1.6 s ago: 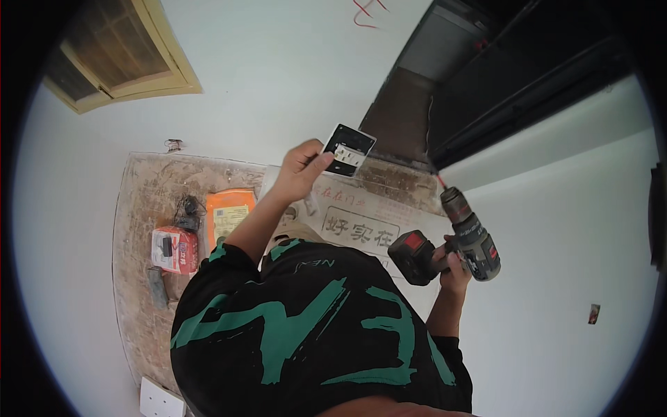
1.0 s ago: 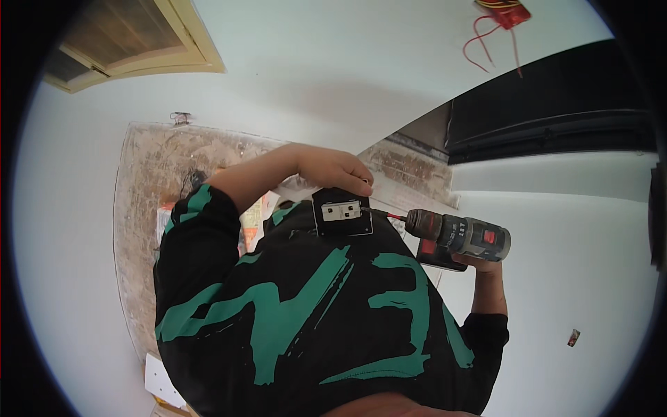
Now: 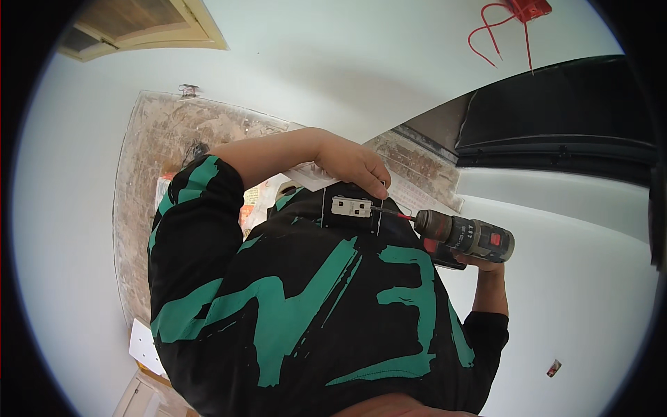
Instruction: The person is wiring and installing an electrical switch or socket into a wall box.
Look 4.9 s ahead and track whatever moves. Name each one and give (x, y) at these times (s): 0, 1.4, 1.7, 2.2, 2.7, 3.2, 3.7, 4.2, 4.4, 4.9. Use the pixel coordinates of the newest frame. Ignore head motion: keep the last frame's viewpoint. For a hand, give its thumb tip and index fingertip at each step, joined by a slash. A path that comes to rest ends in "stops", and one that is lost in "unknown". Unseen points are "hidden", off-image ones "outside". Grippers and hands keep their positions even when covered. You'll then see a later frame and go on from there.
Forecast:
black and white wall switch: (351, 208) (349, 214) (334, 169) (394, 125) (425, 135) (425, 124) (428, 131) (416, 130) (408, 121) (426, 94)
cordless drill: (469, 236) (464, 233) (462, 228) (288, 220) (296, 221) (274, 107) (284, 108) (288, 127) (282, 134) (297, 120)
small clear plastic screw bag: (307, 176) (304, 184) (286, 166) (346, 134) (356, 123) (368, 110) (382, 115) (376, 118) (375, 115) (408, 96)
left hand: (381, 195)/(360, 194) (380, 199)/(358, 197) (351, 152)/(335, 160) (412, 115)/(393, 114) (416, 102)/(417, 121) (439, 93)/(437, 111) (448, 108)/(450, 116) (435, 103)/(422, 114) (419, 93)/(404, 99) (423, 64)/(433, 55)
right hand: (460, 260)/(465, 235) (455, 257)/(459, 229) (452, 250)/(461, 230) (322, 229)/(313, 203) (421, 252)/(415, 243) (438, 155)/(443, 87) (417, 157)/(451, 96) (406, 163)/(436, 100) (429, 162)/(427, 143) (372, 216)/(370, 217)

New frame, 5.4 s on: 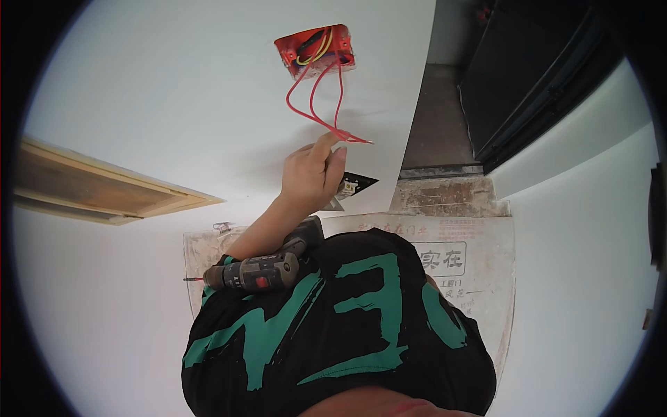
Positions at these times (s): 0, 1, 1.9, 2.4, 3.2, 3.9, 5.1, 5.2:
black and white wall switch: (353, 186) (358, 174) (378, 167) (380, 168) (373, 169) (377, 169) (373, 174) (372, 174)
cordless drill: (256, 274) (261, 258) (274, 252) (273, 252) (271, 256) (272, 256) (270, 251) (270, 251)
green-handled pliers: hidden (459, 271) (417, 167) (416, 171) (413, 166) (416, 167) (419, 173) (419, 172)
small clear plastic screw bag: (333, 204) (340, 194) hidden hidden hidden hidden (345, 196) (345, 196)
left hand: (339, 154)/(347, 133) (347, 145)/(348, 132) (370, 142)/(366, 142) (371, 141)/(365, 142) (367, 141)/(359, 146) stops
right hand: (418, 279)/(416, 277) (469, 268)/(467, 268) (411, 191)/(407, 163) (409, 190)/(405, 158) (407, 187)/(402, 159) (414, 179)/(410, 147) (415, 194)/(407, 167) (415, 195)/(408, 171)

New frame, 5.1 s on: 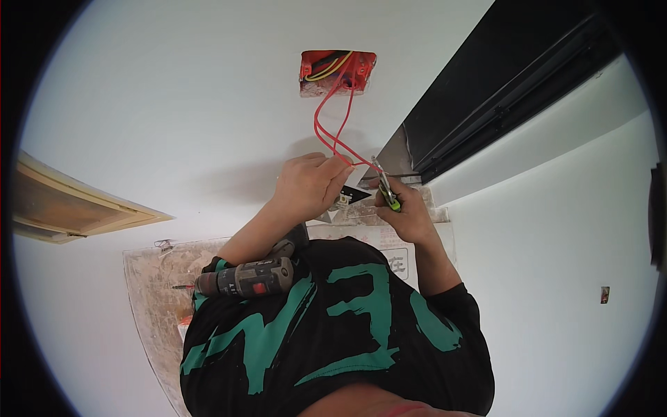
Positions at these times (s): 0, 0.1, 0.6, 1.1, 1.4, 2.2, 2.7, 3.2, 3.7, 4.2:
black and white wall switch: (351, 195) (350, 195) (347, 197) (349, 196) (349, 195) (350, 190) (352, 188) (351, 189) (351, 191) (348, 211)
green-handled pliers: (387, 191) (386, 190) (390, 201) (385, 205) (383, 208) (389, 192) (386, 190) (388, 190) (385, 195) (402, 249)
left hand: (344, 166)/(339, 169) (344, 166)/(338, 169) (341, 169)/(336, 170) (343, 169)/(340, 170) (343, 168)/(338, 172) (343, 166)/(336, 170) (342, 167)/(336, 170) (342, 166)/(337, 169) (344, 166)/(340, 169) (337, 186)/(334, 179)
right hand: (382, 211)/(375, 186) (382, 211)/(374, 189) (387, 225)/(372, 211) (392, 232)/(364, 233) (389, 232)/(364, 232) (385, 209)/(381, 183) (383, 206)/(382, 184) (384, 204)/(383, 183) (381, 212)/(373, 192) (397, 254)/(397, 253)

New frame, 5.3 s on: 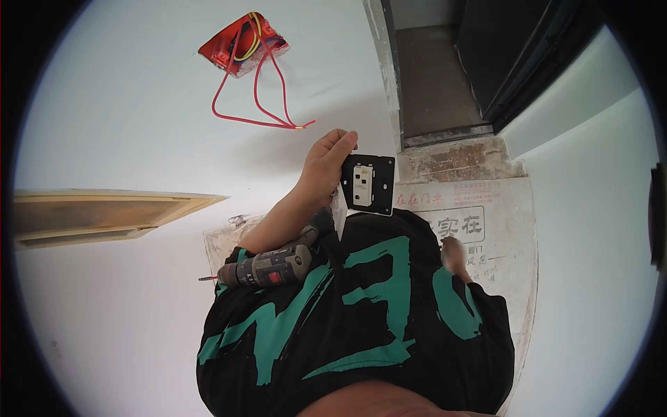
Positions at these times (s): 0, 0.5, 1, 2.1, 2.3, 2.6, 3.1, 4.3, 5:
black and white wall switch: hidden (366, 183) (366, 176) (353, 179) (367, 183) (366, 179) (373, 181) (386, 163) (374, 164)
cordless drill: hidden (269, 267) (267, 260) (267, 251) (275, 257) (279, 264) (274, 258) (261, 255) (257, 262)
small clear plastic screw bag: hidden (336, 213) (335, 207) (325, 207) (336, 210) (340, 210) (339, 206) (327, 196) (313, 193)
right hand: (444, 246)/(441, 241) (445, 248)/(448, 249) (445, 242)/(446, 239) (448, 242)/(450, 231) (414, 209)/(427, 165) (358, 217)/(371, 142) (354, 217)/(371, 139) (370, 196)/(402, 128) (358, 199)/(385, 128)

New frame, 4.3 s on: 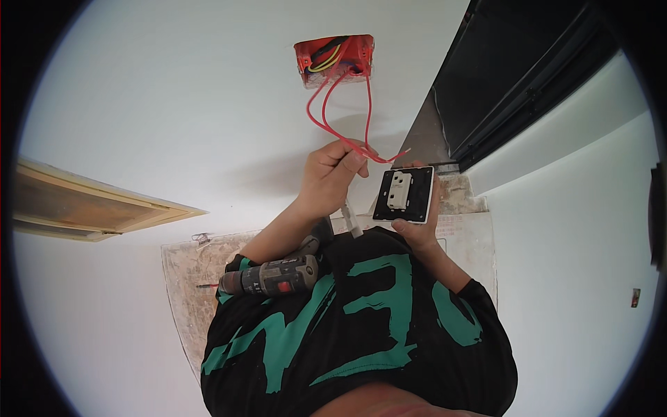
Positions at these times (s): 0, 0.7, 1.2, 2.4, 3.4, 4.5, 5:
black and white wall switch: (403, 194) (394, 194) (392, 189) (404, 186) (417, 194) (417, 193) (388, 176)
red wires: (331, 125) (343, 123) (338, 123) (333, 124) (341, 120) (331, 112) (334, 119)
small clear plastic screw bag: (350, 220) (348, 216) (339, 207) (329, 210) (343, 183) (336, 192) (338, 216)
left hand: (351, 150)/(364, 153) (341, 137)/(345, 135) (341, 143)/(340, 136) (327, 143)/(327, 134) (334, 137)/(340, 123) (319, 128)/(323, 115) (343, 146)/(351, 139)
right hand: (391, 223)/(417, 164) (379, 225)/(404, 163) (380, 219)/(403, 157) (391, 220)/(412, 154) (406, 224)/(429, 163) (405, 222)/(429, 161) (377, 215)/(401, 142)

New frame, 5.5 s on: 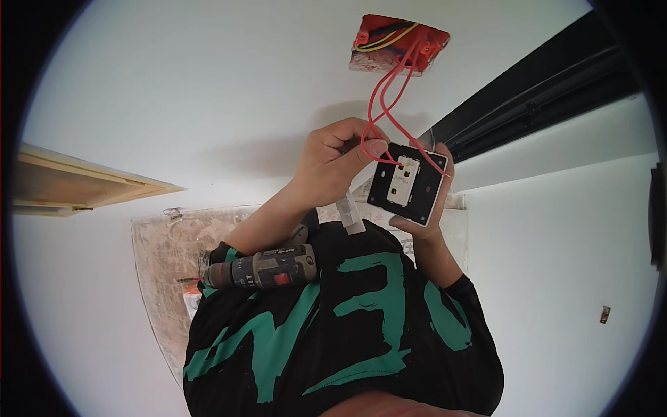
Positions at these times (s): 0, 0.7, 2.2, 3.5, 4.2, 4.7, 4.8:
black and white wall switch: (407, 183) (404, 178) hidden (411, 160) (414, 157) (406, 161) (405, 162)
small clear plastic screw bag: (349, 214) (358, 212) (352, 212) (356, 226) (357, 220) (372, 204) (368, 208)
left hand: (380, 146)/(384, 145) (390, 152)/(394, 151) (383, 143)/(384, 145) (375, 158)/(368, 163) (380, 157)/(373, 162) (381, 149)/(377, 150) (381, 149)/(376, 149)
right hand: (384, 219)/(431, 147) (361, 191)/(437, 175) unknown

